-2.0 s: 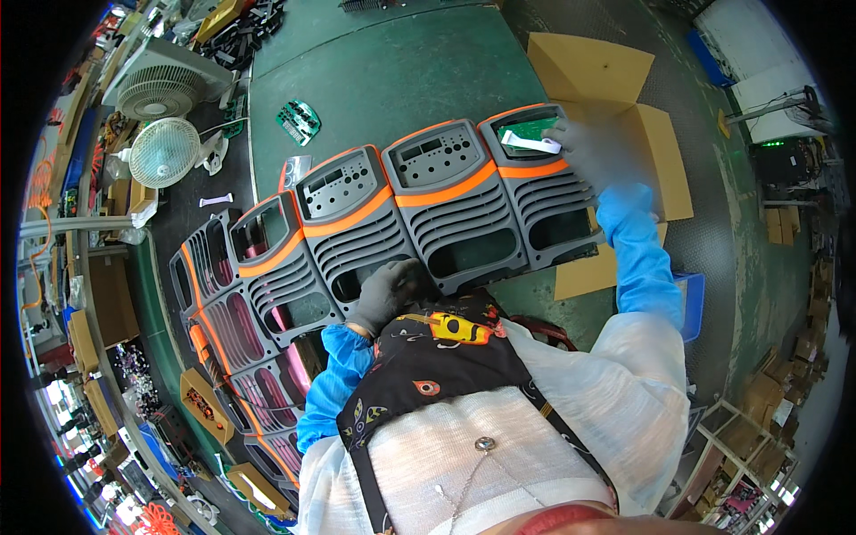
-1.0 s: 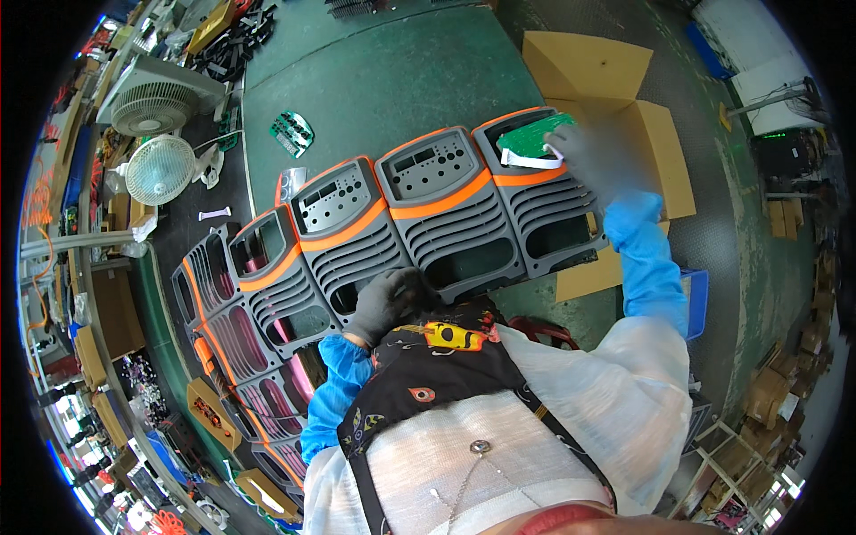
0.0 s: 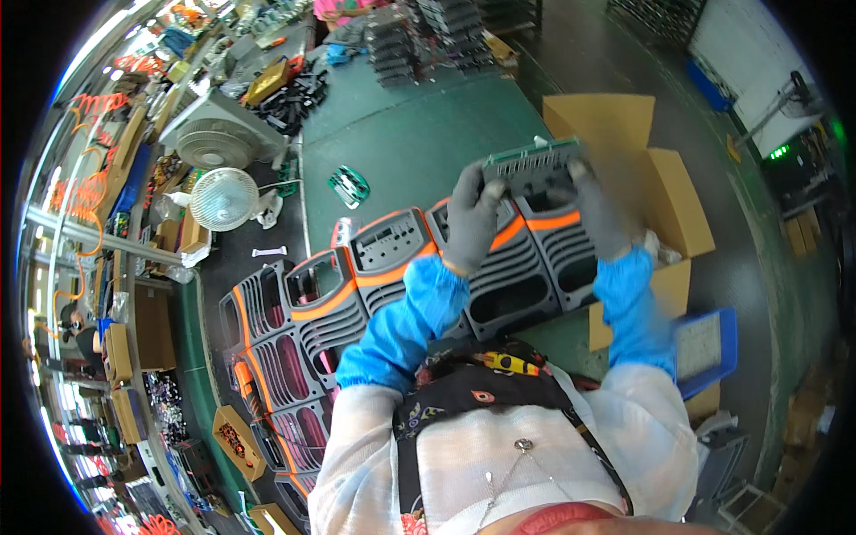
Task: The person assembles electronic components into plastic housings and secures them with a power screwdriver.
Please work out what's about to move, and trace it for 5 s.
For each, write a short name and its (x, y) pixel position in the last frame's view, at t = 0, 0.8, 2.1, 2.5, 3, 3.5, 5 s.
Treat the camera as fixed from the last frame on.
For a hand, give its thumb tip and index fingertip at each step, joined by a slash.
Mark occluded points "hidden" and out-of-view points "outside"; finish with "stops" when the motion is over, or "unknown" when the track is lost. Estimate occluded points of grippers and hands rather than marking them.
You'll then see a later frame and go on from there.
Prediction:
gray control panel with green circuit board: (532, 167) (550, 178) (552, 191) (551, 185) (549, 185) (556, 194) (556, 194)
left hand: (496, 180)/(493, 162) (516, 192)/(514, 182) (523, 190)/(517, 177) (538, 205)/(535, 199) (537, 206)/(531, 203) (544, 246)/(551, 220) (371, 175)/(363, 172)
right hand: (575, 162)/(566, 146) (574, 170)/(568, 164) (576, 182)/(571, 172) (566, 194)/(558, 184) (562, 192)/(559, 190) (566, 199)/(562, 188) (450, 271)/(446, 252)

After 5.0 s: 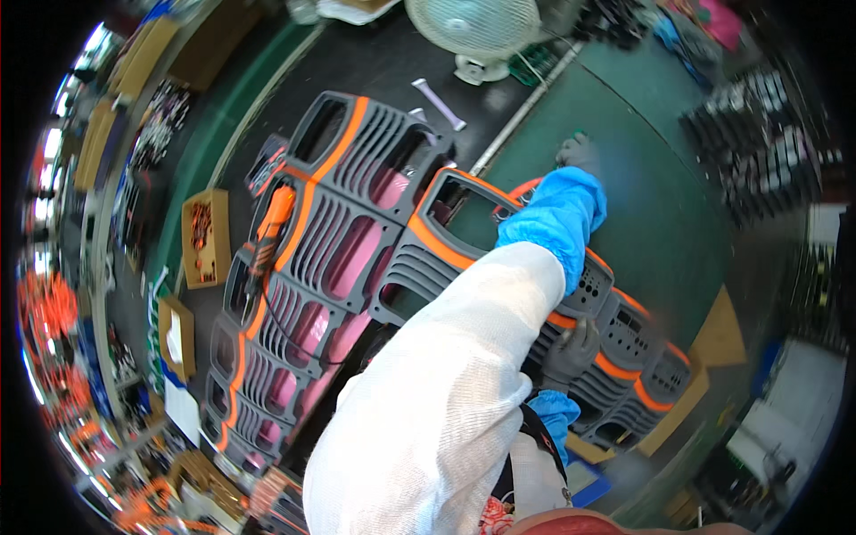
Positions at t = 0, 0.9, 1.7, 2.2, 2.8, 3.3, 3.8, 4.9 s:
gray control panel with green circuit board: hidden (161, 287) (161, 287) (165, 266) (201, 351) (224, 342) (226, 341) (215, 322)
left hand: (588, 162)/(583, 148) (268, 391)/(250, 385) (166, 296)/(162, 292) (158, 269)/(157, 271) (204, 364)/(213, 360) (228, 344)/(235, 341) (239, 370)/(241, 362) (209, 337)/(215, 336)
right hand: (562, 331)/(577, 318) (517, 306)/(525, 283) (451, 388)/(455, 382) (203, 292)/(210, 287) (444, 369)/(447, 363) (459, 359)/(461, 354) (442, 368)/(445, 360) (439, 353)/(439, 345)

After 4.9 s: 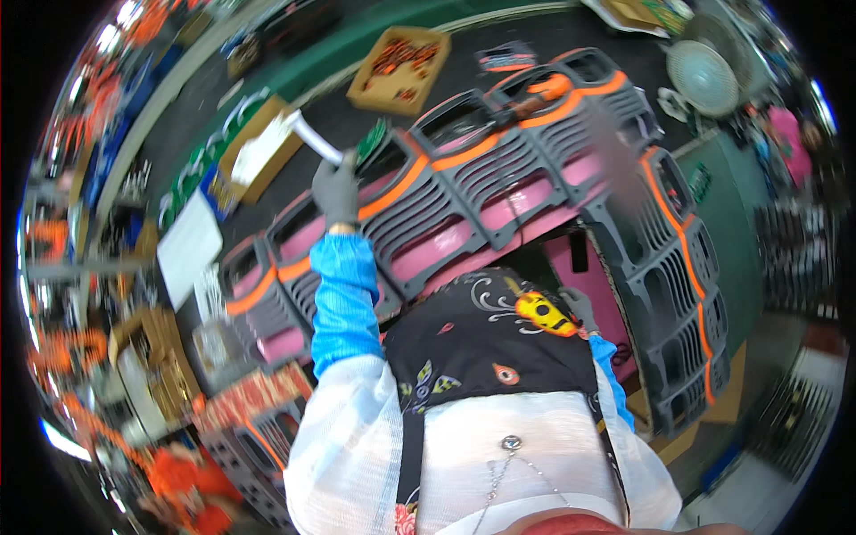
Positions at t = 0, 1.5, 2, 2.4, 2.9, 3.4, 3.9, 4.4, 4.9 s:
gray control panel with green circuit board: (370, 143) (360, 180) (366, 178) (362, 181) (369, 182) (368, 182) (361, 181) stops
gray control panel with green circuit board: hidden hidden hidden hidden hidden hidden (232, 121) (232, 121) (252, 121)
gray control panel with green circuit board: hidden hidden hidden hidden hidden hidden (225, 139) (225, 139) (236, 125)
left hand: (351, 153)/(349, 161) (355, 215)/(370, 203) (360, 211)/(369, 201) (359, 204)/(352, 189) (360, 204)/(359, 203) (365, 207)/(364, 204) (363, 203)/(357, 184) (240, 145)/(226, 145) (238, 137)/(231, 145)
right hand: (560, 294)/(558, 288) (407, 166)/(383, 160) (410, 170)/(386, 158) (406, 181)/(386, 170) (403, 170)/(399, 169) (406, 174)/(402, 173) (383, 181)/(372, 172) (393, 185)/(390, 169) (399, 195)/(393, 175)

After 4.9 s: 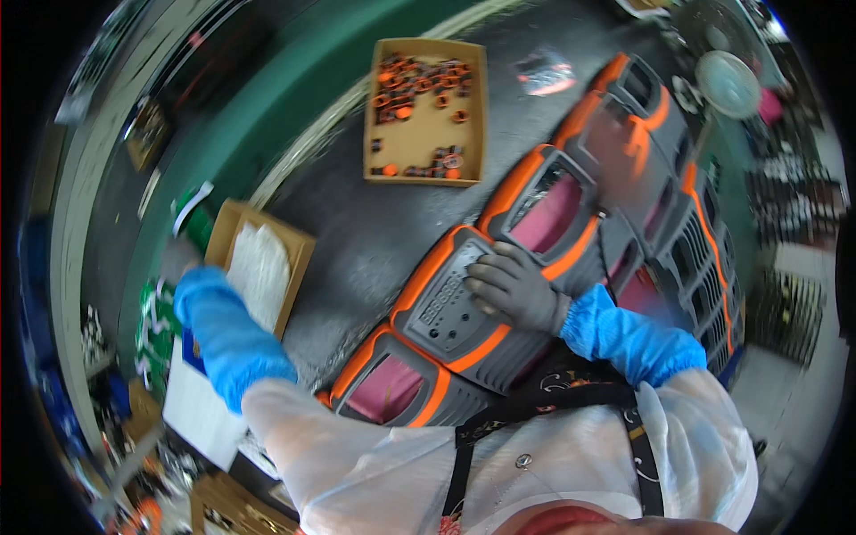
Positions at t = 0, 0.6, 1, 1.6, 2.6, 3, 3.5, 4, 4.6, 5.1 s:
gray control panel with green circuit board: (197, 217) (201, 208) (650, 320) (714, 234) (707, 218) (697, 121) (626, 87) (622, 88) (616, 86) (641, 92)
gray control panel with green circuit board: (188, 259) (220, 247) (561, 378) (678, 295) (694, 255) (688, 249) (683, 257) (691, 256) stops
orange and black power screwdriver: (629, 158) (629, 158) (629, 158) (629, 158) (629, 158) (629, 158) (629, 158) (629, 158) (629, 158) (603, 174)
left hand: (181, 233)/(176, 243) (166, 203)/(156, 196) (517, 302)/(503, 286) (662, 218)/(644, 235) (666, 211)/(657, 191) (675, 226)/(661, 238) (664, 233)/(652, 246) (674, 232)/(659, 240) (673, 229)/(656, 239) (681, 246)/(641, 244)
right hand: (485, 298)/(475, 278) (471, 295)/(463, 276) (574, 277)/(534, 256) (705, 210)/(669, 187) (678, 211)/(680, 199) (699, 121)/(701, 117) (637, 77)/(632, 74) (626, 84)/(626, 84) (622, 87)/(619, 84) (589, 156)/(575, 150)

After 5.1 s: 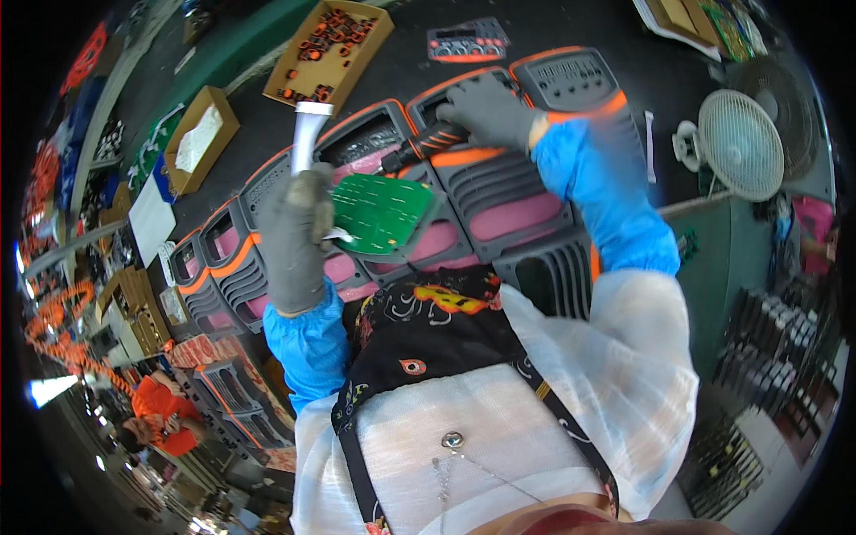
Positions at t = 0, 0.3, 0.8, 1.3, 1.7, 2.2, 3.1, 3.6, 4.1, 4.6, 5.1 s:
gray control panel with green circuit board: (380, 214) (336, 263) (447, 174) (479, 124) (494, 126) (477, 92) (472, 111) stops
orange and black power screwdriver: (441, 138) (533, 198) (569, 218) stops
left hand: (313, 175)/(341, 181) (227, 223)/(264, 205) (357, 94)/(396, 92) (430, 108)/(457, 106) (448, 118)/(471, 111) (448, 138)/(472, 135) (439, 167)/(464, 165) (433, 173)/(459, 169) (303, 163)/(330, 145) (170, 165)/(175, 159) (180, 121)/(180, 117)
right hand: (466, 127)/(446, 115) (573, 187)/(547, 167) (505, 226)/(511, 176) (492, 152)/(499, 130) (514, 139)/(510, 139) (502, 114)/(497, 106) (501, 119)/(492, 113) (497, 118)/(490, 110) (408, 169)/(392, 150) (344, 217)/(330, 195) (360, 222)/(349, 201)

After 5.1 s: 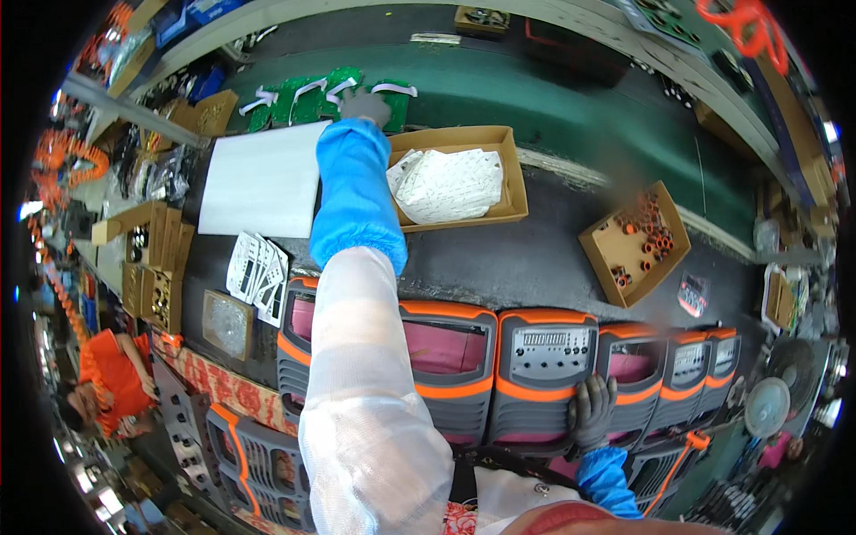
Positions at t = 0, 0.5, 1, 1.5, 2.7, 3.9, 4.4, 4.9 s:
gray control panel with green circuit board: (391, 104) (437, 68) (613, 388) (665, 423) (625, 354) (621, 354) (631, 361) (631, 361)
left hand: (382, 106)/(379, 98) (420, 64)/(417, 47) (595, 360)/(601, 341) (633, 401)/(646, 393) (594, 362)/(585, 352) (594, 358)/(598, 339) (482, 304)/(475, 271) (344, 132)/(334, 127)
right hand: (575, 401)/(582, 383) (578, 392)/(585, 372) (638, 397)/(669, 365) (687, 428)/(681, 403) (645, 350)/(649, 340) (633, 356)/(630, 348) (548, 366)/(547, 347) (521, 374)/(538, 353)

